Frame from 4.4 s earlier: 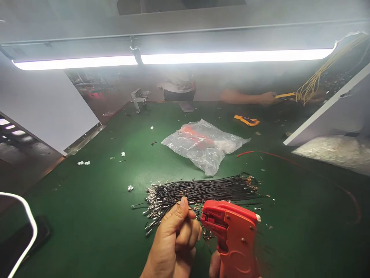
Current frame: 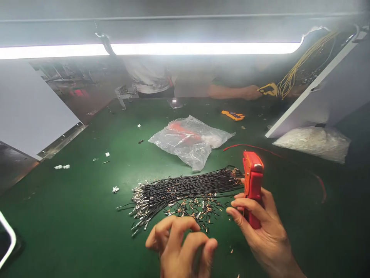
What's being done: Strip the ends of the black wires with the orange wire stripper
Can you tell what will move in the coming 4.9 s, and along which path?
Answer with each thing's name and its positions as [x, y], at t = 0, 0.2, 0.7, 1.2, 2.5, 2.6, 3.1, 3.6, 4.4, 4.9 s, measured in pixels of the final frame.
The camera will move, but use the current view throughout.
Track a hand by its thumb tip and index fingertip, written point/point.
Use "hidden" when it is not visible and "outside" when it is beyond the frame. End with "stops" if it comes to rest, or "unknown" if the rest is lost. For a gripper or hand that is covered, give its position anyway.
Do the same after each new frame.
orange and red wire stripper: [253, 188] [243, 188] [219, 198] [211, 205] [232, 198] [229, 201] [232, 211] [231, 214] [233, 224] [230, 226]
black wire with metal terminal: hidden [197, 231] [193, 217] [191, 213] [195, 247] [169, 228] [166, 241] [186, 257] [200, 265] [196, 266]
right hand: [231, 207]/[229, 207] [229, 219]/[221, 219] [216, 233]/[211, 240] [220, 246]/[204, 241] [223, 236]/[215, 212] [229, 239]/[216, 206] [240, 267]/[212, 226] [237, 259]/[211, 225] outside/[208, 243] outside/[207, 254]

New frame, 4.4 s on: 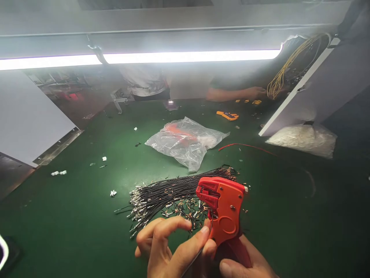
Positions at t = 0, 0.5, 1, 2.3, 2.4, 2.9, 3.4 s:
orange and red wire stripper: [226, 221] [223, 222] [224, 221] [224, 217] [224, 216] [238, 203] [241, 199]
black wire with metal terminal: [194, 260] [190, 261] [191, 265] [195, 251] [194, 250] [198, 232] [215, 247]
left hand: [202, 232]/[205, 233] [203, 237]/[204, 233] [199, 231]/[203, 232] [204, 227]/[207, 231] [205, 227]/[207, 229] [208, 222]/[211, 228] [223, 232]/[226, 242]
right hand: [226, 272]/[203, 241] outside/[202, 250] [224, 273]/[206, 266] [223, 241]/[221, 260] [226, 249]/[217, 260] [230, 231]/[216, 216] [230, 223]/[222, 211]

